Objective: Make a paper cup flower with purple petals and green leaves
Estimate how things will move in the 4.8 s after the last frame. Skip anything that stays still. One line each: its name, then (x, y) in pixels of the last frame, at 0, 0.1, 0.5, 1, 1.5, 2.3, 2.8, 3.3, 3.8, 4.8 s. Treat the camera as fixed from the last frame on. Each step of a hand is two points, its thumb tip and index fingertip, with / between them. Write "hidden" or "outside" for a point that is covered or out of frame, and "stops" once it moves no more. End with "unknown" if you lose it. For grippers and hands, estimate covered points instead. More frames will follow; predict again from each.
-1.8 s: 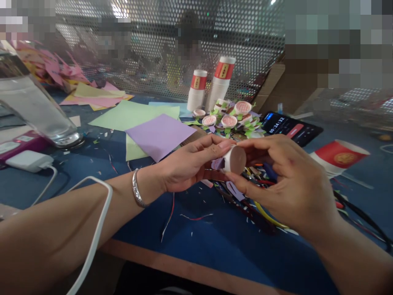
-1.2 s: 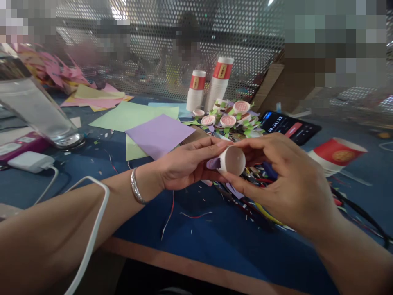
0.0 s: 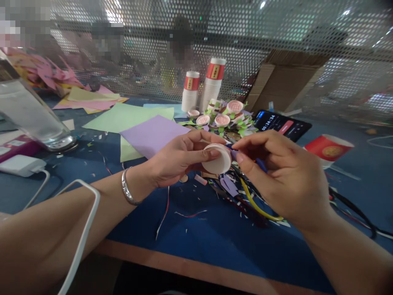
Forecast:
left hand: (226, 151)/(222, 146) (226, 150)/(222, 146) (228, 159)/(225, 146) (236, 162)/(226, 154) (242, 162)/(226, 155) (226, 172)/(214, 149) (230, 171)/(222, 145) (228, 176)/(223, 149) (211, 172)/(219, 150) (227, 181)/(221, 151)
right hand: (239, 157)/(235, 151) (239, 156)/(235, 151) (236, 156)/(231, 155) (235, 156)/(227, 158) (234, 159)/(228, 165) (228, 160)/(223, 157) (234, 153)/(229, 155) (225, 159)/(226, 147) (212, 170)/(218, 147) (220, 167)/(227, 151)

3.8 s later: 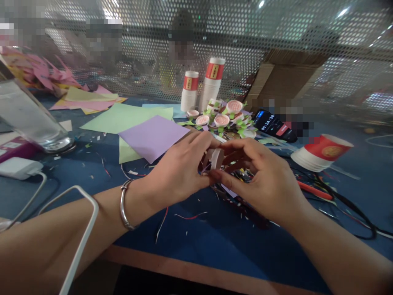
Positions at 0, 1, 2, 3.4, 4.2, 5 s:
white paper cup base with purple petals: (216, 159) (222, 159) (221, 163) (214, 150) (216, 146) (212, 157)
left hand: (211, 173)/(219, 152) (227, 183)/(221, 152) (232, 176)/(231, 161) (204, 148)/(215, 144) (220, 148)/(217, 139) (232, 171)/(212, 159)
right hand: (212, 172)/(218, 149) (220, 169)/(227, 152) (225, 158)/(224, 152) (230, 152)/(227, 149) (224, 160)/(223, 167) (219, 175)/(220, 150)

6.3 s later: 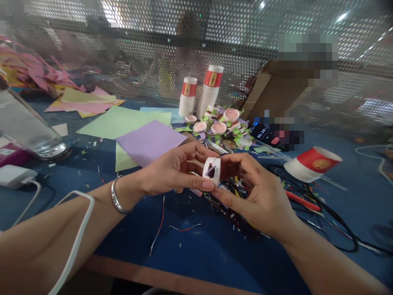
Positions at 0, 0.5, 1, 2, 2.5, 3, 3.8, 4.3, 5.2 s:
white paper cup base with purple petals: (212, 171) (213, 171) (215, 171) (207, 190) (206, 192) (206, 195) (215, 174) stops
left hand: (215, 188)/(216, 162) (217, 188)/(220, 161) (214, 188)/(227, 160) (216, 197)/(218, 195) (215, 194)/(211, 200) (214, 190)/(205, 202) (218, 168)/(218, 170) (219, 163)/(216, 167) (225, 175)/(222, 167)
right hand: (210, 189)/(216, 166) (211, 187)/(218, 163) (214, 182)/(220, 160) (221, 182)/(220, 184) (222, 180)/(221, 181) (222, 179)/(219, 182) (215, 181)/(218, 164) (217, 179)/(219, 160) (215, 180)/(221, 161)

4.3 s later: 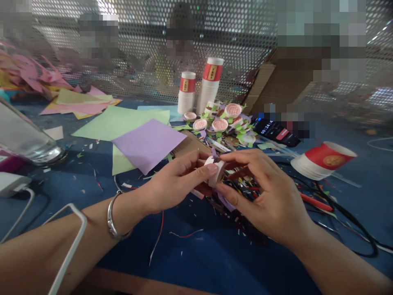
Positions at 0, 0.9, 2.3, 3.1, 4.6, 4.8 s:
white paper cup base with purple petals: (214, 171) (217, 173) (214, 187) (208, 167) (210, 181) (209, 182)
left hand: (220, 164)/(218, 168) (228, 178)/(224, 168) (218, 192)/(208, 194) (214, 165)/(215, 169) (226, 172)/(216, 188) (222, 169)/(215, 188)
right hand: (219, 181)/(221, 161) (216, 183)/(223, 162) (231, 176)/(230, 181) (224, 175)/(224, 172) (218, 194)/(215, 200) (219, 195)/(216, 201)

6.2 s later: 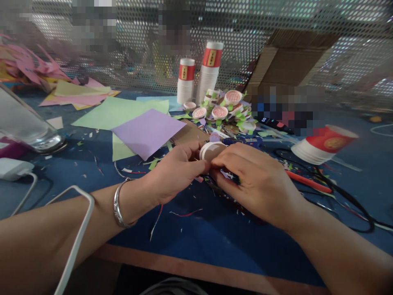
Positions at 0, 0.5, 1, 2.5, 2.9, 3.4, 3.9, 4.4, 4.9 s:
white paper cup base with purple petals: (212, 153) (214, 152) (217, 149) (222, 158) (209, 139) (206, 137) (207, 139) (206, 149) (214, 150)
left hand: (217, 168)/(221, 160) (211, 166)/(216, 160) (215, 160)/(220, 161) (230, 161)/(218, 159) (210, 141)/(205, 140) (209, 138)/(201, 140) (212, 143)/(205, 140) (219, 158)/(203, 144) (223, 147)/(214, 145)
right hand: (216, 169)/(211, 170) (216, 167)/(211, 170) (220, 164)/(214, 167) (217, 151)/(222, 151) (217, 148)/(219, 157) (212, 156)/(217, 171) (222, 144)/(222, 158) (222, 153)/(221, 148) (231, 153)/(221, 148)

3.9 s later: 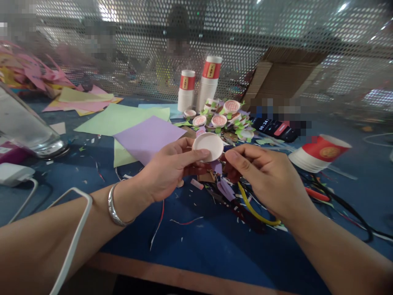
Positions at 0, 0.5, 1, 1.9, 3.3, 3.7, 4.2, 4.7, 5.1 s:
white paper cup base with purple petals: (208, 147) (207, 157) (215, 159) (214, 159) stops
left hand: (213, 152)/(206, 148) (219, 166)/(204, 152) (224, 156)/(214, 154) (221, 151)/(223, 158) (226, 168)/(209, 162) (226, 170)/(207, 163) (222, 165)/(206, 159) (232, 170)/(205, 158) (232, 169)/(207, 158)
right hand: (222, 153)/(222, 166) (222, 162)/(222, 156) (231, 162)/(221, 157) (232, 158)/(224, 155) (230, 161)/(224, 159) (230, 160)/(224, 159) (226, 163)/(225, 157) (227, 162)/(224, 160) (229, 160)/(223, 159)

